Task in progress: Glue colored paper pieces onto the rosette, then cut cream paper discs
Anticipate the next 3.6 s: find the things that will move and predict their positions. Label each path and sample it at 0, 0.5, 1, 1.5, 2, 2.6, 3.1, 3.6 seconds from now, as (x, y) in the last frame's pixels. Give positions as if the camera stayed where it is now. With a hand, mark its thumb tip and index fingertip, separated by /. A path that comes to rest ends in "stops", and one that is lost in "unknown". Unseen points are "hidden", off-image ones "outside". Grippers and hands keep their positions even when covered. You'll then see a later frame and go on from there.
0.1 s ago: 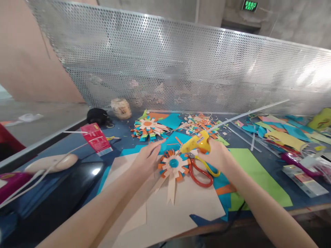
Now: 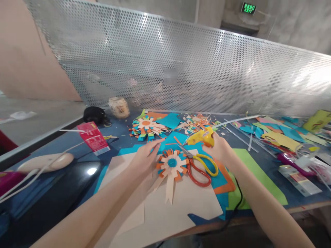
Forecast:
yellow hot glue gun: (202, 136) (210, 138) (215, 143) stops
blue paper disc: (154, 149) (153, 148) (162, 151) (172, 154) (174, 164) (170, 174) stops
left hand: (159, 146)/(164, 140) (162, 144)/(163, 144) (162, 153)/(165, 154) (164, 156)/(170, 156) (161, 157)/(163, 162) (166, 168)/(160, 167) (164, 171)/(165, 162) (162, 171)/(165, 164)
right hand: (203, 146)/(207, 142) (210, 141)/(213, 140) (191, 141)/(192, 146) (175, 151)/(176, 153) (181, 160)/(182, 163) (180, 171)/(180, 173) (179, 171)/(180, 173) (179, 168)/(178, 170)

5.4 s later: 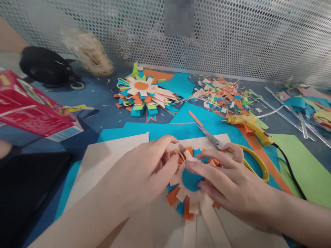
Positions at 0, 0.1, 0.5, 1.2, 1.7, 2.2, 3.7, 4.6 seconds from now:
blue paper disc: (192, 178) (192, 177) (192, 177) (194, 178) (198, 179) (199, 176) (198, 174) (200, 177)
right hand: (209, 180)/(190, 166) (208, 180)/(188, 167) (210, 183)/(187, 171) (210, 187)/(186, 180) (215, 204)/(192, 192) (220, 178)/(203, 167) (218, 202)/(197, 191) (218, 176)/(200, 165)

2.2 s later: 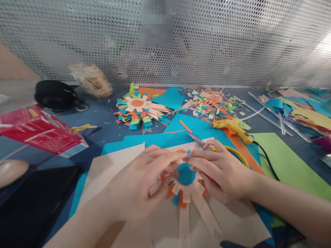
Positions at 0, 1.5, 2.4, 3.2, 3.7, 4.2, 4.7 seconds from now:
left hand: (167, 177)/(188, 158) (168, 183)/(189, 156) (168, 190)/(196, 152) (172, 180)/(197, 153) (173, 179)/(201, 155) (173, 180)/(201, 155) (174, 179)/(194, 156)
right hand: (204, 174)/(188, 166) (200, 192)/(185, 187) (203, 172)/(188, 166) (198, 174)/(184, 164) (198, 172)/(185, 164) (195, 178)/(185, 167) (194, 181)/(185, 166)

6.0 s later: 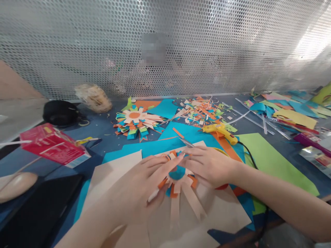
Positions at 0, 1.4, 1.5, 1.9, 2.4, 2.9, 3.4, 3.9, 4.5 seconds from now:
left hand: (161, 182)/(184, 156) (160, 172)/(179, 151) (161, 168)/(177, 149) (164, 167)/(177, 151) (164, 166)/(177, 149) (163, 164)/(174, 148) (158, 167)/(177, 146) (158, 173)/(180, 149) (158, 175)/(179, 151)
right hand: (190, 170)/(180, 168) (181, 203)/(168, 169) (181, 209)/(167, 170) (182, 213)/(167, 171) (183, 217)/(165, 174) (181, 214)/(166, 169) (179, 195)/(171, 160) (178, 203)/(170, 162) (178, 204)/(170, 164)

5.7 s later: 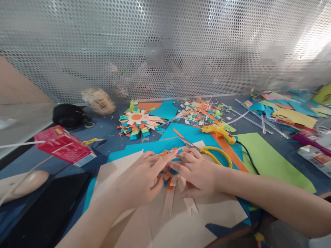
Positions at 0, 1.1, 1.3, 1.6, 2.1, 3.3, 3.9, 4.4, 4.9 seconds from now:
left hand: (160, 171)/(178, 152) (162, 172)/(179, 151) (163, 172)/(180, 152) (164, 172)/(178, 154) (166, 171)/(177, 155) (169, 172)/(178, 161) (168, 170)/(178, 157) (166, 172)/(178, 158) (160, 167)/(174, 160)
right hand: (177, 201)/(169, 164) (183, 177)/(176, 168) (180, 175)/(177, 173) (180, 183)/(177, 182) (183, 181)/(185, 179) (183, 181)/(177, 173) (183, 180)/(176, 172) (182, 179)/(175, 172) (181, 177)/(175, 166)

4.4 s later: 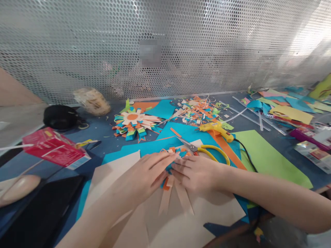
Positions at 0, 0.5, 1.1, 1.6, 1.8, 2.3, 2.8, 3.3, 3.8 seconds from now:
left hand: (163, 172)/(175, 158) (156, 168)/(171, 160) (164, 177)/(171, 178) (160, 168)/(172, 154) (160, 169)/(175, 158) (162, 171)/(175, 163) (162, 160)/(164, 143) (160, 157)/(161, 144) (154, 150)/(155, 143)
right hand: (180, 179)/(172, 171) (178, 177)/(172, 166) (175, 189)/(168, 164) (180, 200)/(171, 158) (180, 199)/(174, 159) (180, 201)/(171, 161) (178, 200)/(168, 164) (193, 144)/(196, 137) (223, 134)/(225, 131)

